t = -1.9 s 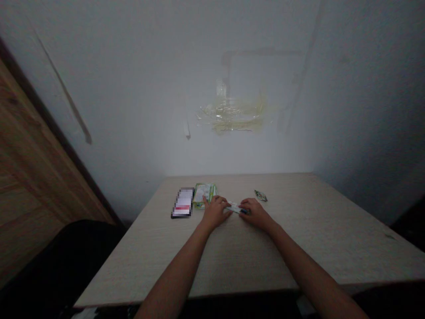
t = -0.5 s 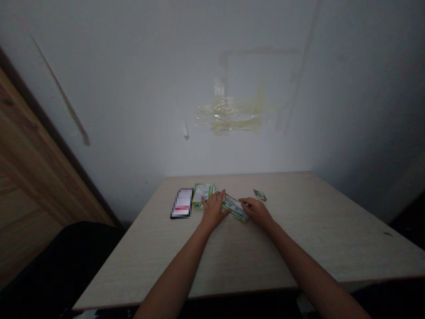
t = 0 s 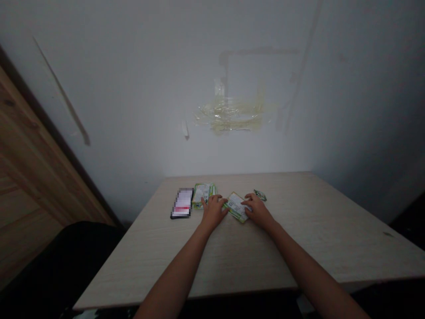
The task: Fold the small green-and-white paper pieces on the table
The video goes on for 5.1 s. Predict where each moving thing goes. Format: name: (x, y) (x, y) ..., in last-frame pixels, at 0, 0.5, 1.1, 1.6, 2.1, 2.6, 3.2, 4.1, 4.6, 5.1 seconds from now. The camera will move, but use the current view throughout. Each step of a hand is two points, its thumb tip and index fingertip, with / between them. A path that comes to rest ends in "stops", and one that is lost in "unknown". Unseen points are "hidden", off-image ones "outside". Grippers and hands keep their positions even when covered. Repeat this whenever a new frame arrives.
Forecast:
left hand: (228, 209)/(227, 201) (231, 212)/(231, 202) (232, 215)/(232, 208) (233, 225)/(233, 209) (233, 215)/(232, 209) (231, 208)/(228, 209) (229, 206)/(224, 209) (230, 210)/(231, 205) stops
right hand: (247, 210)/(241, 204) (244, 212)/(239, 207) (242, 219)/(237, 208) (241, 219)/(236, 207) (243, 217)/(238, 206) (244, 207)/(240, 203) (242, 205)/(245, 208) (240, 212)/(236, 206) (239, 213)/(235, 210) (239, 212)/(236, 212)

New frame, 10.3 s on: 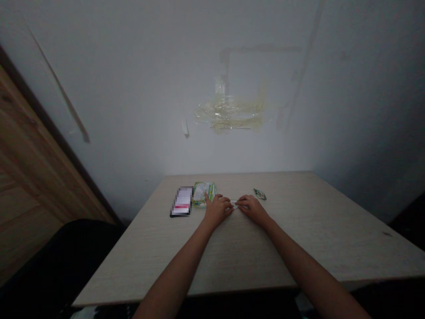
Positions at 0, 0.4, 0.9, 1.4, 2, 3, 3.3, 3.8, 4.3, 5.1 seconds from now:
right hand: (239, 207)/(234, 204) (239, 206)/(235, 205) (240, 207)/(235, 205) (243, 204)/(241, 202) (241, 207)/(240, 207) (241, 207)/(241, 207) (242, 204)/(244, 204) (245, 201)/(245, 202) (243, 205)/(243, 205) (243, 206)/(242, 206)

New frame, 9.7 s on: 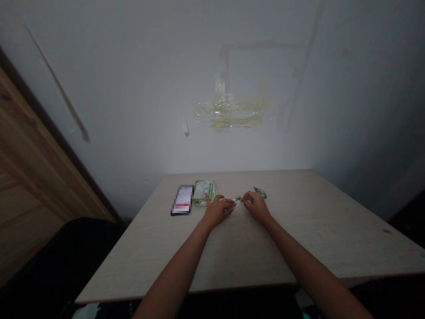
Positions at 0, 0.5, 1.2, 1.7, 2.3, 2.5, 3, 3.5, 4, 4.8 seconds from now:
right hand: (245, 201)/(243, 200) (243, 205)/(241, 206) (243, 212)/(240, 211) (243, 212)/(240, 212) (242, 208)/(241, 208) (243, 209)/(241, 208) (244, 202)/(243, 201) (245, 199)/(244, 199) (242, 204)/(238, 203) (238, 209)/(236, 206)

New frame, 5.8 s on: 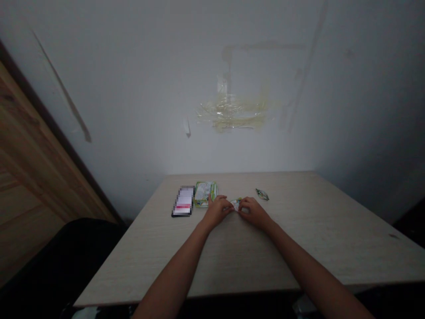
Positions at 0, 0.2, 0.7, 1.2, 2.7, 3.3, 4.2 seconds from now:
right hand: (241, 212)/(239, 213) (240, 211)/(239, 212) (240, 211)/(237, 210) (241, 210)/(236, 210) (242, 212)/(233, 207) stops

